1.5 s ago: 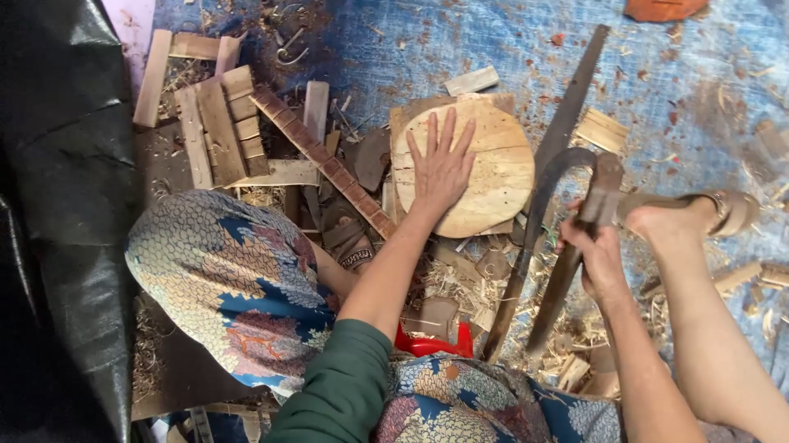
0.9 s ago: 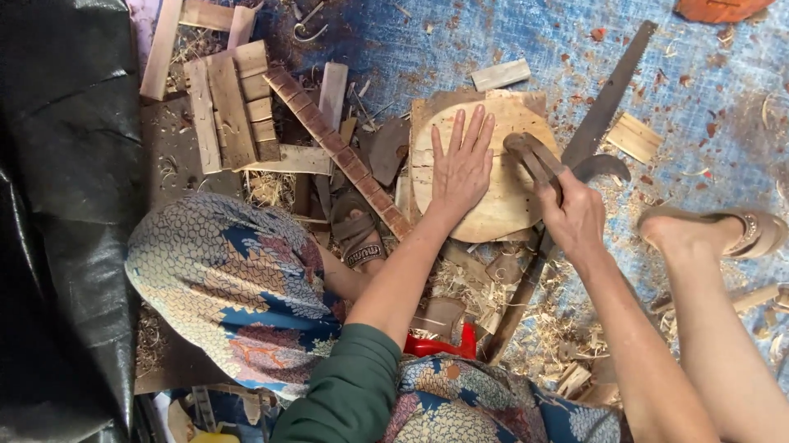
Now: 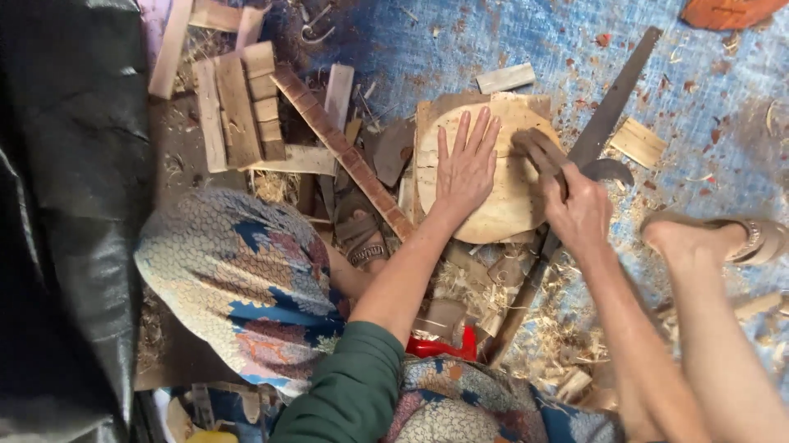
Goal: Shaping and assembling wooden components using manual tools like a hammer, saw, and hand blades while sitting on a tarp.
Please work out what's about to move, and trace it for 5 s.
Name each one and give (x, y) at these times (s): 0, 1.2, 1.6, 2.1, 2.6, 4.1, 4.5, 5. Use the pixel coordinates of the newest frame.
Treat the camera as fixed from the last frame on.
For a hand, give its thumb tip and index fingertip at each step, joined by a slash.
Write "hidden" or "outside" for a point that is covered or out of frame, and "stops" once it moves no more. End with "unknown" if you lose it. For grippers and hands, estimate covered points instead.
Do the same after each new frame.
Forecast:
claw hammer with wooden handle: (570, 201) (591, 251) (596, 260) (591, 259) (583, 246) (598, 214) (589, 219) (603, 204)
left hand: (492, 150)/(498, 119) (496, 154)/(505, 128) (499, 165)/(509, 138) (511, 139)/(505, 141) (490, 135)/(493, 107) (481, 133)/(489, 107) stops
right hand: (545, 175)/(552, 190) (599, 198)/(584, 214) (612, 216)/(596, 229) (603, 220)/(587, 231) (553, 200)/(558, 198) (526, 194)/(528, 172) (518, 193)/(526, 179) (544, 167)/(561, 166)

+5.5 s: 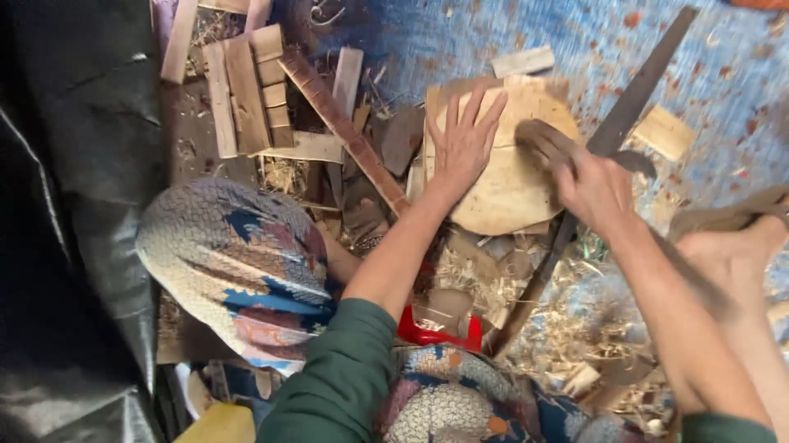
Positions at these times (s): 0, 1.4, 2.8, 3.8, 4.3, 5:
claw hammer with wooden handle: (610, 206) (629, 233) (616, 250) (603, 235) (608, 239) (613, 250)
left hand: (494, 123)/(505, 96) (515, 155)/(526, 135) (520, 173)/(530, 137) (510, 160)/(513, 124) (511, 162)/(516, 128) (512, 164)/(526, 140)
right hand: (551, 157)/(542, 134) (658, 186)/(632, 195) (636, 193)/(615, 203) (563, 166)/(568, 148) (543, 173)/(559, 180) (622, 197)/(612, 205)

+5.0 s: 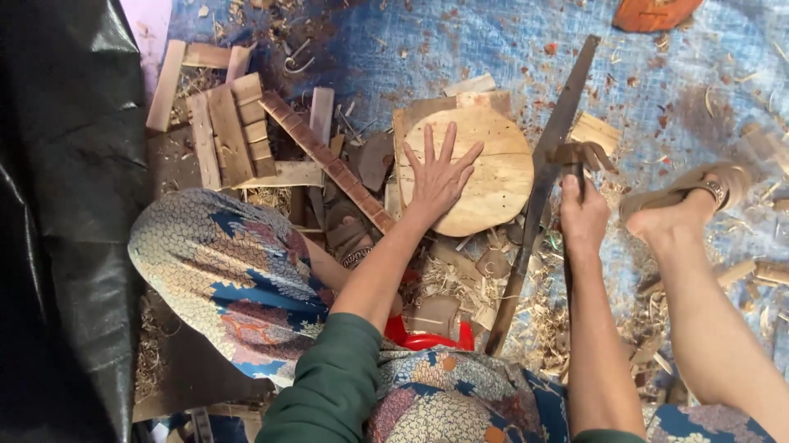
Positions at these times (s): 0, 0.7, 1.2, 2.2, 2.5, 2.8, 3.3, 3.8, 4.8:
claw hammer with wooden handle: (574, 228) (593, 243) (605, 244) (587, 247) (585, 238) (585, 238) (592, 282) (577, 284) (541, 170)
left hand: (472, 167)/(480, 145) (478, 168)/(487, 147) (493, 170)/(486, 140) (454, 168)/(431, 141) (460, 144)/(441, 118) (500, 164)/(490, 130) (448, 173)/(439, 144) (404, 164)/(387, 150) (475, 150)/(478, 123)
right hand: (570, 178)/(564, 189) (578, 188)/(568, 204) (580, 190)/(570, 204) (571, 191)/(564, 205) (569, 192)/(562, 207) (568, 193)/(561, 207) (587, 239)/(598, 247) (577, 249)/(588, 254) (524, 169)/(527, 173)

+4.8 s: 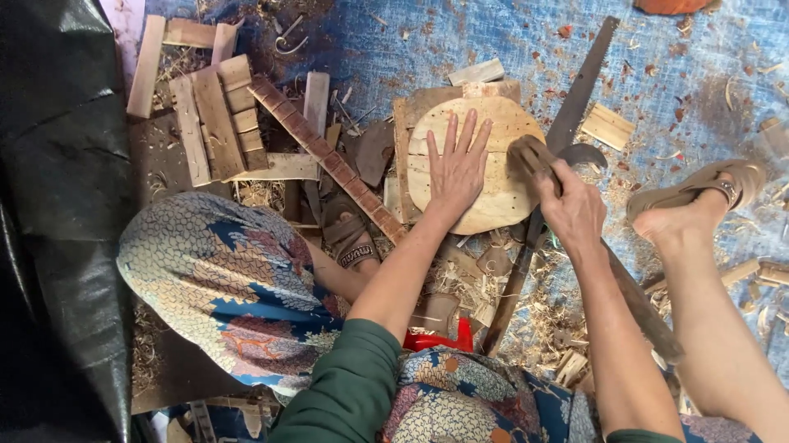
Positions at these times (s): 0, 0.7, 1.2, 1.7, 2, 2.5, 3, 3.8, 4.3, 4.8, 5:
claw hammer with wooden handle: hidden hidden (492, 229) (578, 280) (619, 289) (620, 321) (651, 356) stops
round wooden disc: (476, 165) (475, 165) (479, 165) (476, 163) (478, 159) (489, 159) (486, 162) (495, 164) (521, 155) (487, 157) (456, 153)
small piece of sandpaper: (570, 239) (570, 239) (570, 239) (570, 239) (570, 239) (570, 239) (570, 239) (581, 184) (640, 201) (628, 205) (591, 233)
left hand: (485, 150)/(490, 122) (485, 151)/(489, 123) (486, 151)/(489, 125) (484, 152)/(491, 127) (489, 156)/(500, 133) (460, 154)/(456, 121) (401, 165)/(394, 156) (439, 173)/(424, 153) (450, 164)/(444, 136) (445, 166)/(435, 155) (425, 152)/(412, 151)
right hand: (538, 175)/(541, 179) (528, 158)/(534, 167) (518, 165)/(523, 157) (565, 185)/(571, 181) (612, 237)/(620, 238) (599, 273)/(616, 277) (582, 231)/(599, 242) (583, 175)/(582, 180) (619, 190)/(617, 187) (611, 191)/(613, 197) (575, 206)/(569, 217)

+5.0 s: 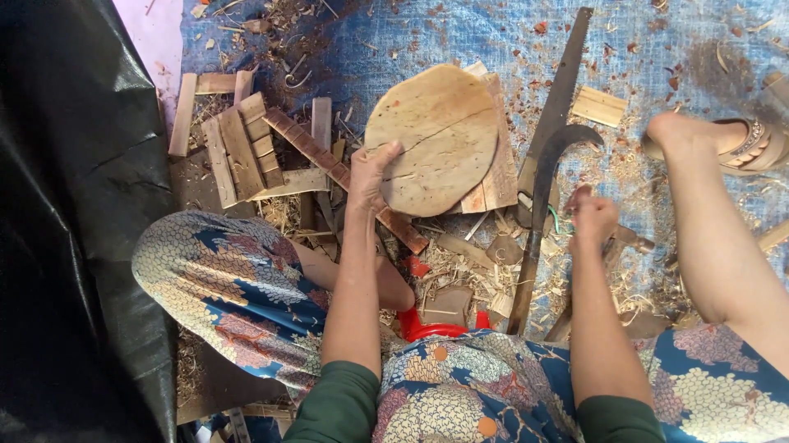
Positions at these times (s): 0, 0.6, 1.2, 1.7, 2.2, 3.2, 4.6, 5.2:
round wooden disc: (432, 140) (420, 137) (419, 140) (415, 143) (420, 149) (490, 204) (503, 218) (423, 169)
hooked billhook blade with long handle: (535, 231) (534, 228) (539, 232) (614, 173) (605, 193) (586, 229) (591, 240) (530, 237)
small piece of sandpaper: (579, 199) (569, 222) stops
left hand: (401, 142)/(393, 145) (397, 137)/(385, 134) (409, 138)/(394, 117) (412, 131)/(397, 110) (410, 143)/(403, 129) (438, 215)/(421, 145) (466, 259)/(469, 251) (416, 167)/(411, 139)
right hand: (581, 185)/(579, 198) (525, 217)/(548, 217) (528, 231)/(550, 214) (610, 154)/(592, 171) (553, 130)/(578, 210) (563, 201)/(570, 200) (587, 199)/(582, 175) (515, 197)/(507, 202)

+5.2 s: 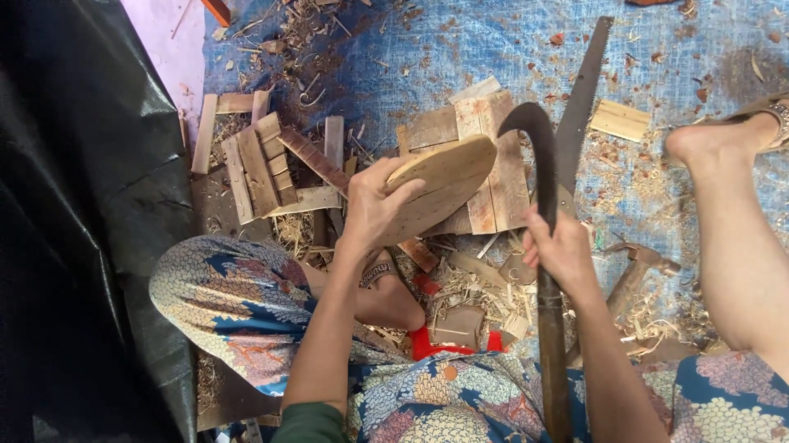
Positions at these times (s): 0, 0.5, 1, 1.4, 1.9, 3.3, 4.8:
round wooden disc: (432, 188) (435, 172) (440, 172) (438, 173) (434, 181) (433, 185) (419, 189)
hooked billhook blade with long handle: (547, 252) (527, 249) (532, 246) (529, 242) (526, 251) (496, 254) (470, 256)
left hand: (424, 187)/(419, 159) (433, 170)/(437, 147) (439, 167)/(444, 144) (430, 172)/(437, 148) (441, 174)/(445, 149) (424, 175)/(434, 162) (410, 186)/(424, 160)
right hand: (530, 212)/(523, 216) (512, 206)/(505, 208) (510, 198)/(504, 200) (509, 207)/(505, 208) (501, 208)/(506, 215) (487, 203)/(481, 215) (456, 211)/(450, 225)

